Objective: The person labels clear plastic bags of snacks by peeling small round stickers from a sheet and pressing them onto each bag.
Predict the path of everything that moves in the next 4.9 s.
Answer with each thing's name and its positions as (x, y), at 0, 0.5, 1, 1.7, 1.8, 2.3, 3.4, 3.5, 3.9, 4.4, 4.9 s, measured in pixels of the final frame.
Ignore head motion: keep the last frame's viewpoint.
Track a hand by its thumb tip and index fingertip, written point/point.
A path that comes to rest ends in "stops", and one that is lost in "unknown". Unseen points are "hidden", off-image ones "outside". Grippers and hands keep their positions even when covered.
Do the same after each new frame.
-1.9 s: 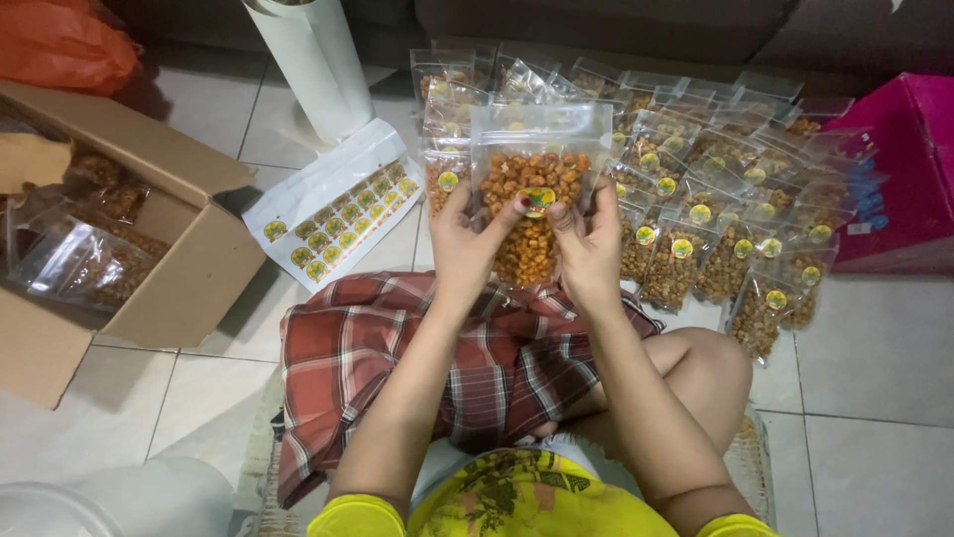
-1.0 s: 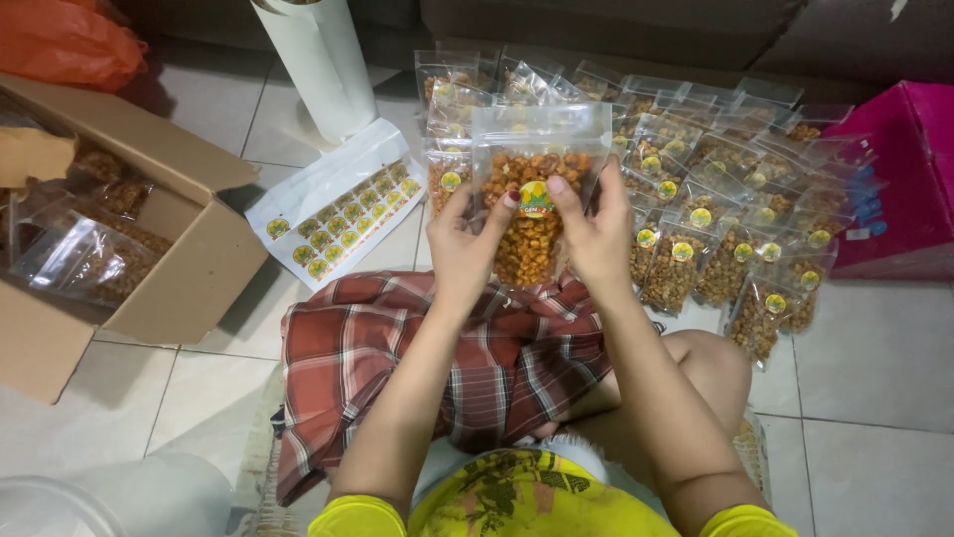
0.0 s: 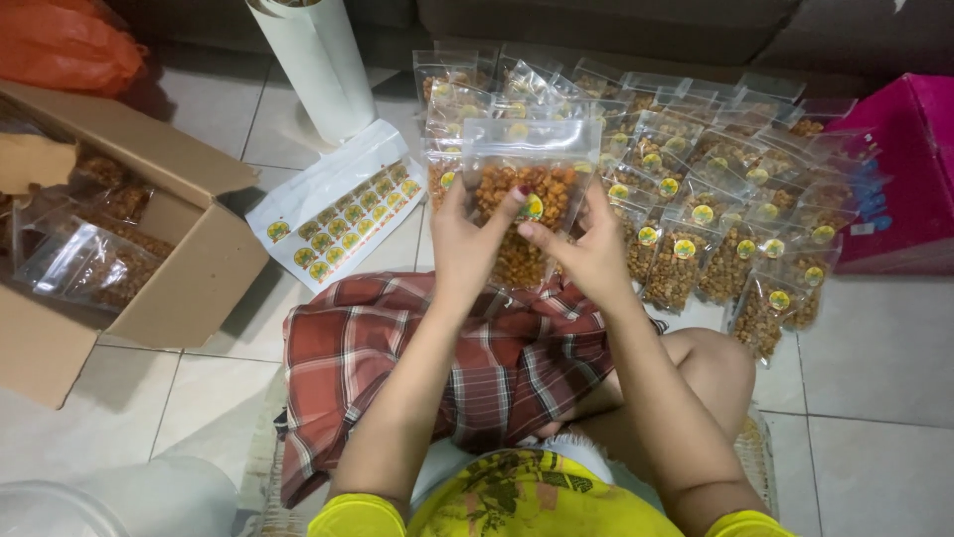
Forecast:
clear bag of orange snacks: (526, 201) (492, 198) (512, 207) (471, 189) (471, 190) (461, 191) (447, 192) stops
white sticker sheet: (338, 206) (338, 206) (338, 206) (338, 206) (338, 206) (338, 206) (338, 206) (338, 185) (325, 189) (318, 193) (318, 195)
round yellow sticker: (277, 231) (277, 231) (277, 231) (277, 231) (277, 231) (277, 231) (277, 231) (279, 204) (270, 196) stops
left hand: (528, 195)/(497, 179) (479, 194)/(448, 174) (436, 240)/(423, 224) (469, 229)/(435, 185) (471, 229)/(435, 185) (462, 239)/(423, 190) (281, 231)/(266, 219) (279, 226)/(263, 213) (270, 217)/(256, 205) (270, 214)/(256, 202) (291, 219)/(250, 199)
right hand: (516, 232)/(554, 169) (500, 236)/(517, 207) (504, 228)/(527, 222) (473, 219)/(494, 205) (472, 219)/(495, 206) (481, 204)/(515, 171) (371, 181)/(354, 158) (365, 184)/(347, 161) (316, 207)/(301, 187) (297, 200)/(290, 196) (294, 203)/(288, 197)

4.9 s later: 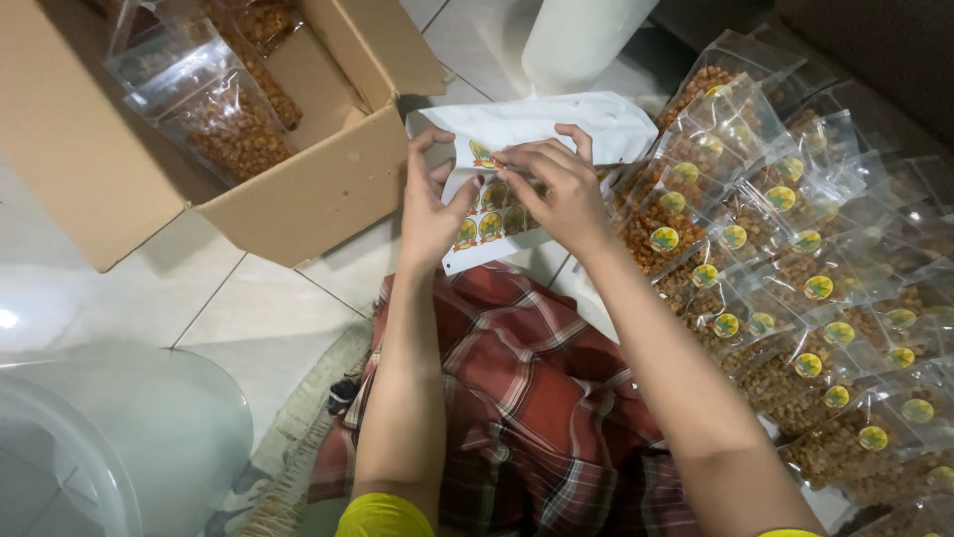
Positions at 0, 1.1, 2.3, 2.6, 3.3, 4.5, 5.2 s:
clear bag of orange snacks: (216, 113) (216, 113) (216, 113) (216, 113) (216, 113) (216, 113) (196, 133)
round yellow sticker: (483, 154) (484, 147) (478, 145) (480, 146) (477, 144) (430, 172) (430, 172)
left hand: (477, 182)/(447, 134) (482, 189)/(449, 128) (475, 184)/(448, 125) (476, 185)/(451, 127) (477, 187)/(448, 127) (44, 116)/(4, 71) outside
right hand: (498, 170)/(497, 158) (502, 160)/(502, 158) (495, 161)/(496, 157) (498, 152)/(496, 149) (484, 161)/(482, 148) (304, 103)/(290, 74) (217, 88)/(213, 88)

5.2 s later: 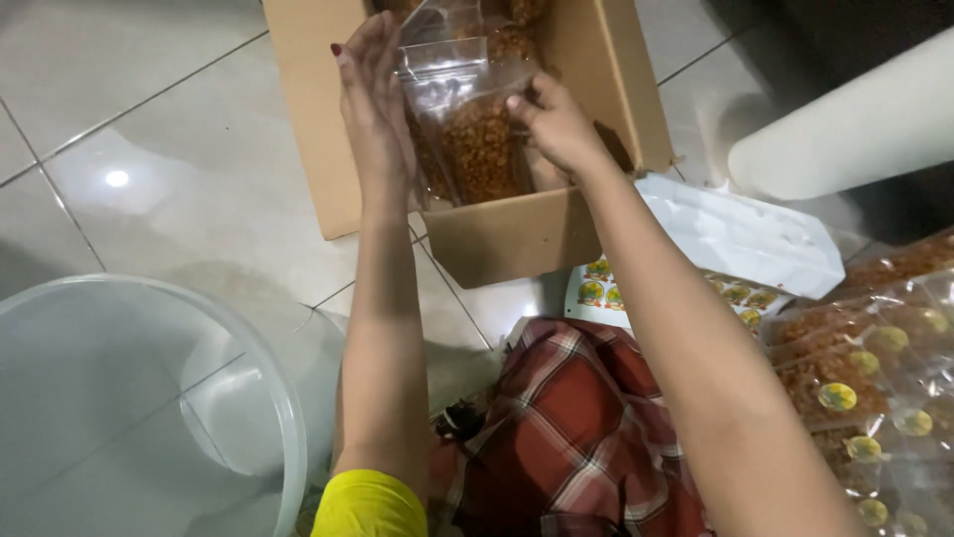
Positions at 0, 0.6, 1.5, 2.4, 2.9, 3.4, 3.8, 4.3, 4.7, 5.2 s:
clear bag of orange snacks: (468, 127) (714, 177) (775, 447) (748, 453) stops
white sticker sheet: (708, 257) (708, 257) (708, 257) (713, 280) (712, 277) (816, 322) outside outside outside outside
round yellow sticker: (622, 233) (622, 233) (622, 233) (635, 234) (628, 237) (681, 280) (843, 382) outside outside outside
left hand: (347, 64)/(384, 18) (700, 219)/(695, 174) (744, 447)/(768, 424) (675, 306)/(674, 271) (685, 309)/(681, 273) (749, 360)/(757, 329) (892, 474)/(881, 424) outside outside outside
right hand: (517, 100)/(509, 97) (779, 241)/(810, 199) (790, 491)/(819, 485) (873, 369)/(919, 331) (851, 318)/(900, 279) outside outside outside outside outside

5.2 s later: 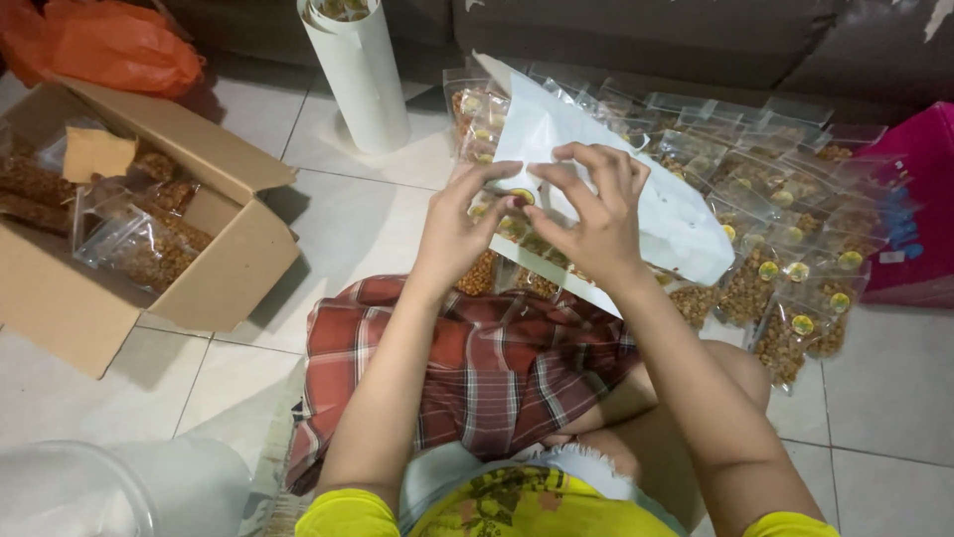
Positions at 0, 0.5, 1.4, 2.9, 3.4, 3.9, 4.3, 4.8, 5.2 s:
white sticker sheet: (596, 197) (600, 221) (585, 256) (552, 256) (545, 252) (489, 251) (371, 183) (278, 194) (366, 218)
round yellow sticker: (517, 198) hidden hidden (511, 219) (507, 233) (536, 211) (608, 222) (635, 245) (653, 260)
left hand: (515, 205)/(520, 176) (521, 202)/(524, 192) (509, 188)/(508, 193) (478, 180)/(488, 181) (471, 179)/(481, 177) (396, 162)/(407, 159) (222, 156)/(227, 154) (163, 198)/(165, 192) (323, 249)/(310, 238)
right hand: (522, 201)/(530, 169) (545, 195)/(536, 188) (532, 194)/(533, 188) (520, 216)/(519, 210) (513, 219)/(511, 217) (554, 203)/(556, 199) (626, 232)/(626, 225) (652, 262)/(650, 253) (663, 272)/(667, 267)

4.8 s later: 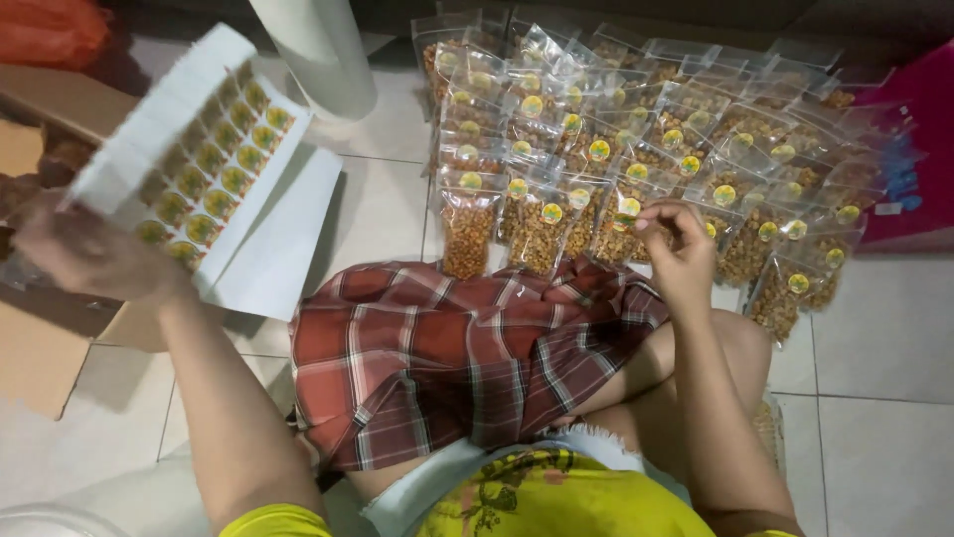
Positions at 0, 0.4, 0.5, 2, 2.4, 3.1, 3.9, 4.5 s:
clear bag of orange snacks: (468, 227) (468, 227) (468, 227) (485, 195) (553, 175) (580, 180) (583, 194) (578, 189)
white sticker sheet: (216, 179) (329, 193) (327, 194) stops
round yellow sticker: (628, 212) (649, 226) (645, 227) (632, 210) (594, 195) (561, 171) (576, 163) (578, 162)
left hand: (71, 193)/(73, 186) (282, 231)/(266, 220) (281, 233)/(255, 219) (475, 191)/(461, 172) (514, 167)/(504, 142) (540, 172)/(524, 138) stops
right hand: (643, 226)/(641, 218) (654, 236)/(658, 230) (654, 233)/(660, 229) (643, 218)/(647, 213) (607, 191)/(610, 181) (579, 165)/(582, 158) (595, 151)/(598, 150) (552, 174)/(593, 149)

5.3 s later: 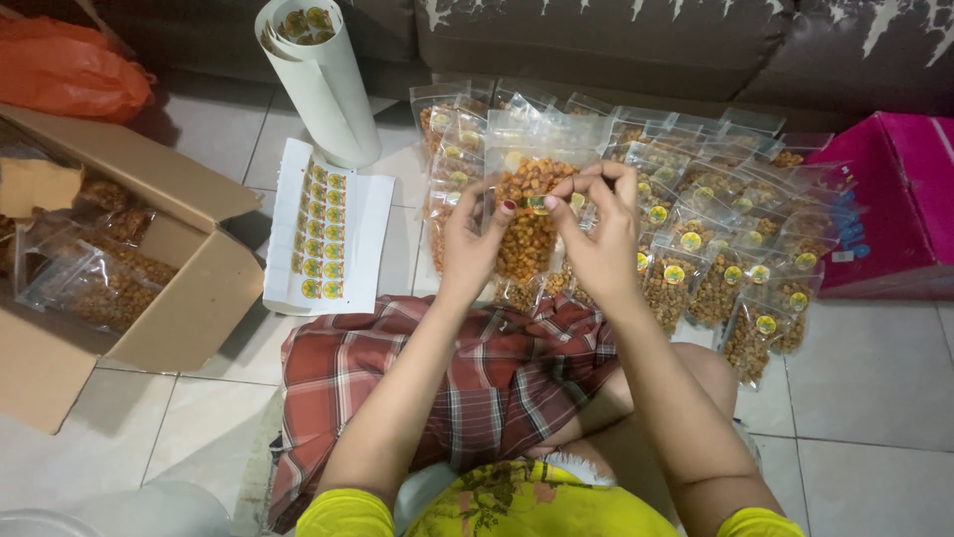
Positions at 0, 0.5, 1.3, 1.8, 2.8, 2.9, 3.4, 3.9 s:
clear bag of orange snacks: (534, 207) (527, 207) (528, 208) (532, 208) (529, 228) (531, 233) (548, 253) (563, 246)
round yellow sticker: (538, 204) (527, 207) (531, 201) (535, 201) (535, 218) (537, 222) (551, 246) (567, 244)
left hand: (514, 202)/(502, 176) (509, 199)/(497, 178) (527, 209)/(505, 177) (533, 217)/(507, 181) (528, 237)/(501, 193) (531, 242)/(503, 198) (543, 267)/(512, 216) (557, 266)/(524, 218)
right hand: (550, 198)/(558, 195) (542, 203)/(549, 199) (541, 193)/(548, 191) (546, 192)/(553, 188) (539, 204)/(566, 184) (543, 209)/(568, 189) (559, 238)/(583, 225) (574, 238)/(600, 226)

